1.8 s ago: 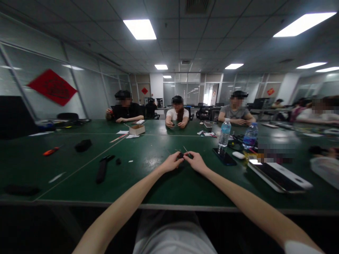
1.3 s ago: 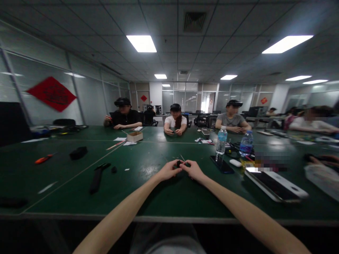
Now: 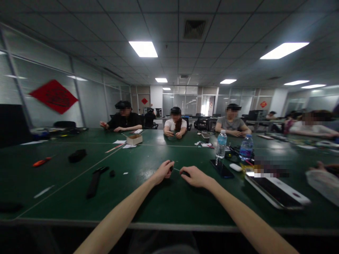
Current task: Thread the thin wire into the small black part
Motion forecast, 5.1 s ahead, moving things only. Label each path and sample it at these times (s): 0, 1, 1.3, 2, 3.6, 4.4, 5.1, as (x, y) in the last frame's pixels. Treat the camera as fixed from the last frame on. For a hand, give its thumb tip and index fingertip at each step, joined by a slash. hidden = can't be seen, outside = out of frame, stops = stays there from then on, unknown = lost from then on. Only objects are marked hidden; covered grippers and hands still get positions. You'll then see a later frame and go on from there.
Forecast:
small screwdriver with thin shaft: (183, 172) (179, 177) (180, 173) (181, 173) (202, 157) (188, 163) (184, 168)
small black cover piece: hidden hidden hidden hidden (190, 170) (185, 167) (181, 171)
left hand: (174, 162)/(174, 166) (171, 160)/(173, 170) (172, 161)/(173, 170) (172, 162)/(174, 171) (169, 159)/(171, 167) (176, 169)/(177, 170) (179, 173)/(179, 172)
right hand: (184, 176)/(180, 174) (181, 176)/(180, 180) (183, 174)/(181, 177) (183, 175)/(180, 177) (198, 160)/(199, 161) (187, 170)/(187, 169) (182, 173)/(183, 174)

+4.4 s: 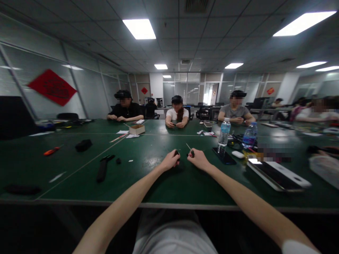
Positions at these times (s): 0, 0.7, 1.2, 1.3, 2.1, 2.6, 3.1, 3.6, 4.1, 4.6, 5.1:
right hand: (190, 157)/(190, 156) (185, 160)/(186, 161) stops

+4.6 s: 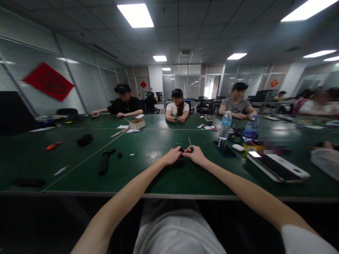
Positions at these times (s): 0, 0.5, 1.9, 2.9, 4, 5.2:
black handheld device: (181, 150) (177, 151) (180, 153) (179, 150) (172, 146) (172, 148)
small screwdriver with thin shaft: (191, 147) (189, 148) (188, 150) (192, 145) (183, 151) (183, 153)
left hand: (181, 152)/(183, 154) (179, 147)/(180, 155) (183, 147)/(185, 154) (184, 150)/(184, 150) (174, 142)/(177, 145) (174, 143)/(176, 145)
right hand: (184, 154)/(187, 152) (185, 153)/(187, 152) (183, 156)/(188, 154) (186, 153)/(189, 151) (184, 156)/(182, 153) (183, 155)/(180, 154)

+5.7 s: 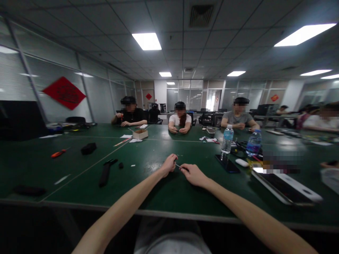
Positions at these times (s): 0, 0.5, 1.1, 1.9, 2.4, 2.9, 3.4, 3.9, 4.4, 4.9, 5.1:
black handheld device: (174, 162) (174, 163) (175, 161) (174, 162) (174, 161) (172, 161) (174, 161) (180, 160) stops
small screwdriver with thin shaft: (183, 168) (181, 170) (185, 167) (183, 168) (182, 169) (202, 154) (187, 161) (190, 160) (191, 160) (193, 160) (194, 159)
left hand: (176, 157)/(178, 160) (175, 158)/(178, 158) (176, 155)/(178, 158) (177, 157)/(178, 159) (175, 156)/(175, 158) (175, 155)/(174, 157) (177, 156)/(177, 157) (184, 161)/(184, 160) (185, 163)/(186, 159) stops
right hand: (183, 170)/(179, 170) (181, 168)/(179, 171) (185, 168)/(182, 168) (182, 169)/(179, 170) (181, 168)/(179, 170) (198, 156)/(198, 158) (189, 165)/(187, 164) (189, 165)/(189, 165) (186, 165)/(189, 164) stops

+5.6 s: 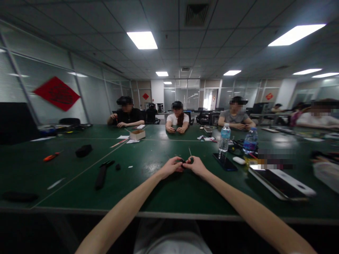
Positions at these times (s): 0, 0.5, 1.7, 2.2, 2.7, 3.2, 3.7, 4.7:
small screwdriver with thin shaft: (191, 158) (191, 159) (192, 158) (187, 163) (187, 163) (187, 161) (188, 160) (184, 166)
left hand: (183, 163)/(184, 160) (184, 164)/(185, 162) (182, 160)/(183, 161) (181, 161)/(183, 163) (180, 159)/(183, 165) (184, 164)/(181, 167) (181, 160)/(179, 164) (174, 152)/(176, 163)
right hand: (185, 165)/(188, 163) (185, 166)/(188, 164) (185, 163)/(189, 162) (184, 167)/(185, 166) (182, 168)/(185, 166) (185, 166)/(187, 165) (183, 164)/(187, 164) (185, 169)/(183, 169)

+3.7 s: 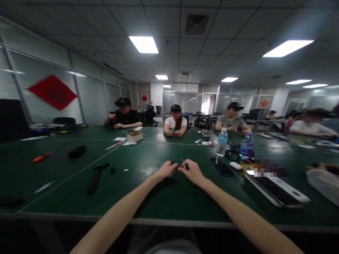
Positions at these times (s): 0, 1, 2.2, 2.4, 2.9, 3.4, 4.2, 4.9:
small screwdriver with thin shaft: (185, 164) (181, 170) (180, 171) (179, 172) (175, 173) (198, 155) (190, 161) (188, 160)
left hand: (178, 164)/(176, 169) (171, 156)/(173, 167) (171, 156)/(173, 165) (170, 157)/(172, 166) (166, 157)/(170, 163) (170, 157)/(172, 164) (174, 160)/(175, 163) (181, 166)/(181, 164)
right hand: (180, 168)/(185, 168) (182, 174)/(180, 173) (181, 174)/(177, 173) (179, 175)/(176, 176) (173, 173)/(170, 174) (194, 158)/(194, 158) (187, 165)/(188, 164) (183, 165)/(184, 163)

